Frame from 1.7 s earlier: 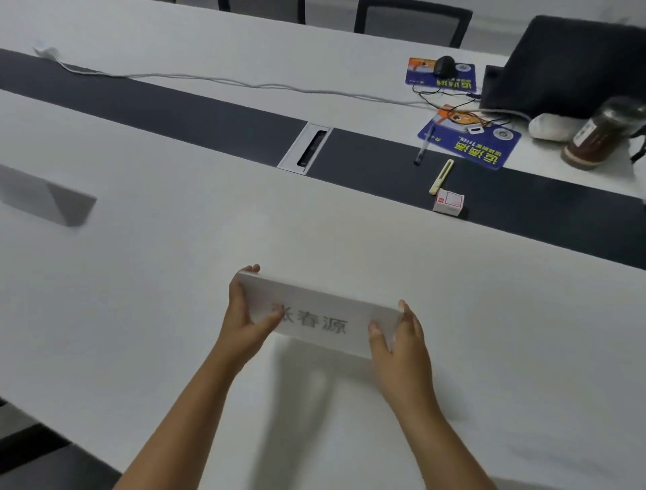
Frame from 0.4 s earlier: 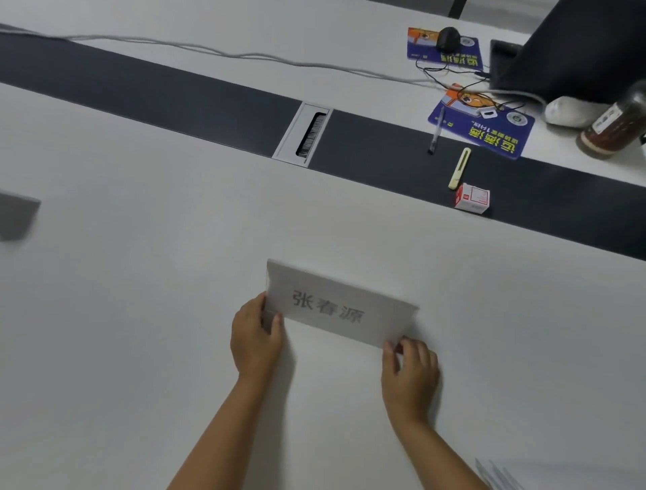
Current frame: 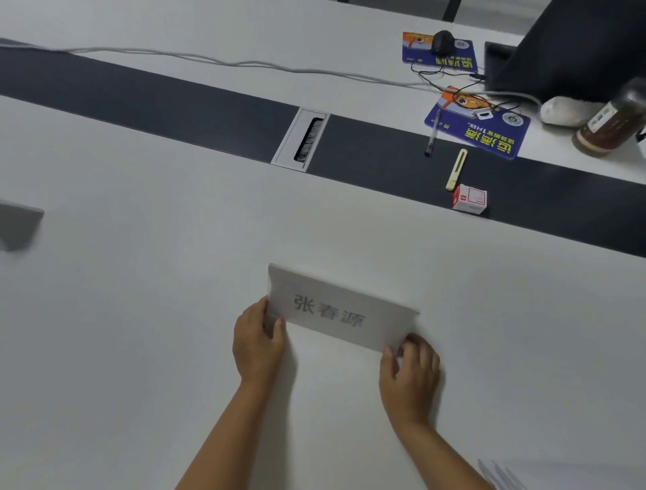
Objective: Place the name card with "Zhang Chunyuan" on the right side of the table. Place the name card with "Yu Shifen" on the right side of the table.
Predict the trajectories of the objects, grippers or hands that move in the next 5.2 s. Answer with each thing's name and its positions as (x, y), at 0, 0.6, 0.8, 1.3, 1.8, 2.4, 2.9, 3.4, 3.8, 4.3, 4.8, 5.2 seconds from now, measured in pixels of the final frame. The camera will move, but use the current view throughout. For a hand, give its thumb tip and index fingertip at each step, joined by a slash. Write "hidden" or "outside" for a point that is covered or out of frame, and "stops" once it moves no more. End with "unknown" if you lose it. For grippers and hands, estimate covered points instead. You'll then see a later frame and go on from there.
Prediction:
张春源 (Zhang Chunyuan) name card: (340, 309) (329, 302) stops
余世芬 (Yu Shifen) name card: (570, 475) (570, 475) (570, 475) (498, 444) (527, 481) outside outside (591, 354) (568, 385) (626, 363) (562, 201) (508, 218)
left hand: (277, 320)/(267, 298) (279, 350)/(251, 319) (323, 465)/(291, 419) outside outside outside outside outside outside outside outside (550, 222)/(540, 220)
right hand: (390, 346)/(395, 351) (384, 385)/(400, 358) outside/(409, 459) outside outside outside outside outside outside outside (631, 124)/(609, 105) (543, 157)/(517, 148)

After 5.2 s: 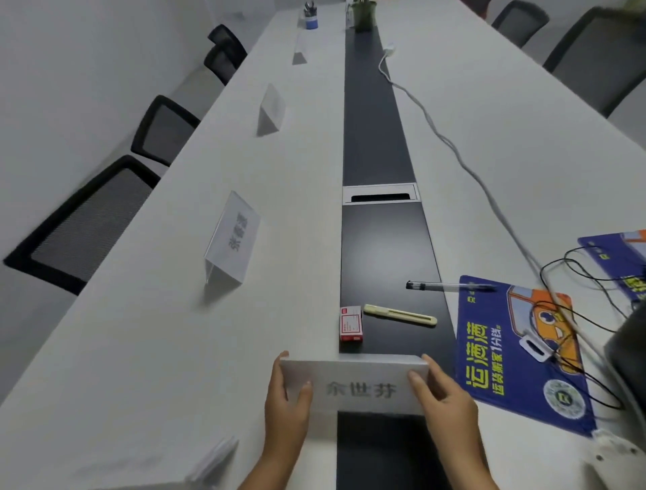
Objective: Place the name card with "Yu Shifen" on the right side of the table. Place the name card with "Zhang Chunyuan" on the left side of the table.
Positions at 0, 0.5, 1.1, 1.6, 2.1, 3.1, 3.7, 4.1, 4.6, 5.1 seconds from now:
余世芬 (Yu Shifen) name card: (355, 386) (354, 369) (353, 362) (355, 362) (357, 360) (346, 348) stops
张春源 (Zhang Chunyuan) name card: (131, 469) (131, 469) (131, 469) (131, 469) (131, 469) outside outside hidden hidden hidden
left hand: (310, 379)/(292, 348) (299, 396)/(290, 382) (296, 377)/(291, 367) (296, 377)/(289, 366) (298, 380)/(285, 362) outside/(70, 457) unknown
right hand: (407, 373)/(421, 348) (408, 386)/(413, 373) (406, 381)/(411, 376) (408, 382)/(412, 378) (407, 381)/(415, 371) outside/(202, 466) unknown

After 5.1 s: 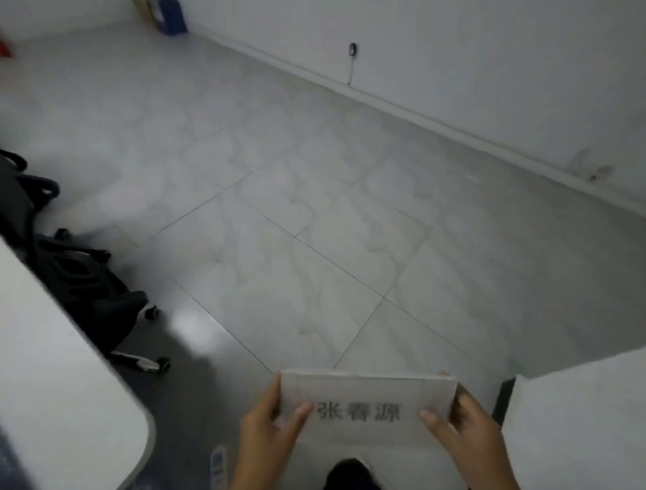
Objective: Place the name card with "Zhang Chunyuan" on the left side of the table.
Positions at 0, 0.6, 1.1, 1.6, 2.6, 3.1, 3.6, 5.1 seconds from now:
张春源 (Zhang Chunyuan) name card: (365, 409) (241, 228) (149, 147) (17, 87) outside outside outside outside
left hand: (321, 423)/(289, 374) (200, 245)/(175, 234) (120, 161)/(94, 162) outside outside outside outside outside
right hand: (420, 423)/(435, 381) (276, 217)/(278, 194) (173, 134)/(171, 121) (41, 79)/(20, 64) outside outside outside outside

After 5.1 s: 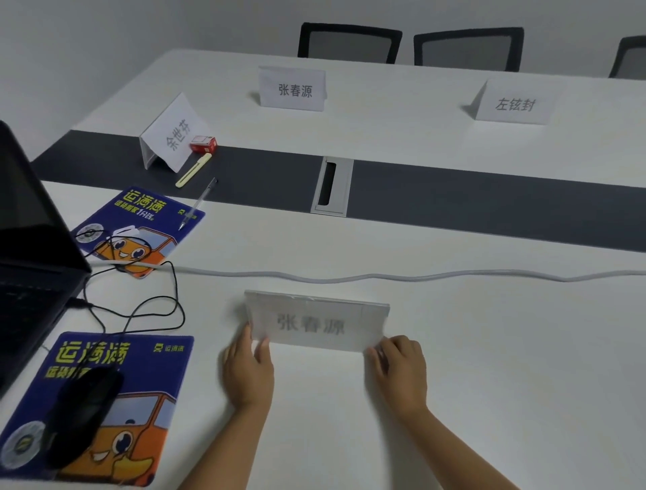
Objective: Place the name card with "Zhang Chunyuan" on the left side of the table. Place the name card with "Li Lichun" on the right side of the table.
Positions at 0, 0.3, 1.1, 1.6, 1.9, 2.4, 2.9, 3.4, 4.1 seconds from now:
张春源 (Zhang Chunyuan) name card: (316, 322) (309, 319) (294, 302) stops
left hand: (262, 342)/(248, 328) (261, 338)/(240, 324) (320, 457)/(305, 421) outside outside (613, 432)/(585, 387) (600, 416)/(574, 370) (593, 409)/(589, 412) (577, 359)/(579, 371)
right hand: (375, 348)/(379, 361) (368, 349)/(373, 360) (520, 425)/(509, 393) outside outside outside outside outside outside

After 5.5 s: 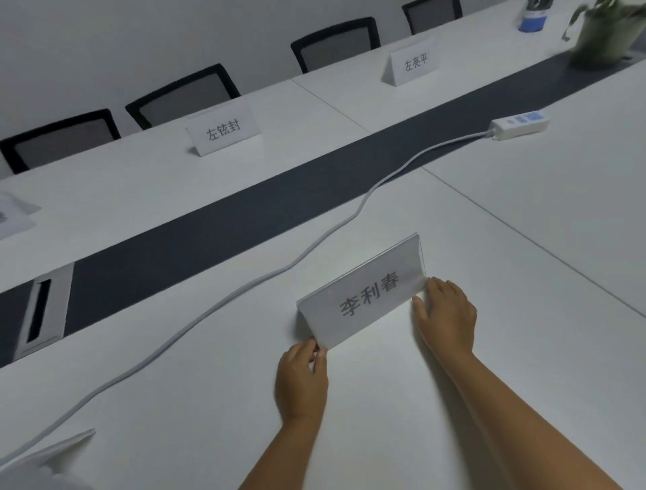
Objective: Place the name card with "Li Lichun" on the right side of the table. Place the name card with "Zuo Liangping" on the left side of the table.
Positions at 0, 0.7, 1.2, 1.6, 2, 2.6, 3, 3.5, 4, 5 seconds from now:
left hand: (319, 345)/(322, 348) (243, 420)/(247, 392) outside outside unknown
right hand: (420, 299)/(428, 296) (399, 424)/(409, 410) outside unknown

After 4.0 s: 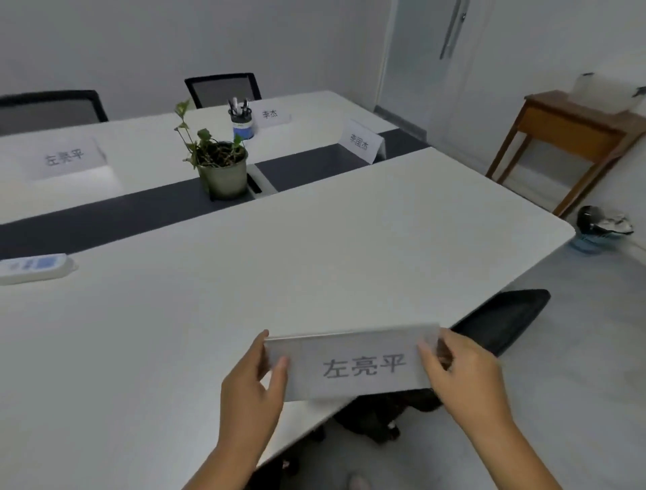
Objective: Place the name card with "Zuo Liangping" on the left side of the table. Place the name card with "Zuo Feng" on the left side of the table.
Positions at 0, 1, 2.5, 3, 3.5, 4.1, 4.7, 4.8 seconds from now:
左亮平 (Zuo Liangping) name card: (355, 363) (300, 275) (94, 337) (90, 340) (64, 333) stops
左铉封 (Zuo Xuanfeng) name card: hidden (309, 313) (309, 313) (309, 313) (309, 313) (295, 314) (388, 283) (387, 276)
left hand: (284, 358)/(271, 325) (263, 284)/(232, 264) (7, 384)/outside (7, 384)/outside (78, 413)/(73, 424) (260, 327)/(240, 309) (353, 277)/(345, 270) (353, 270)/(346, 264)
right hand: (419, 340)/(422, 351) (321, 216)/(324, 236) (128, 312)/(136, 318) (122, 313)/(132, 320) (154, 358)/(162, 352) (329, 286)/(332, 267) (430, 247)/(433, 253) (429, 242)/(428, 244)

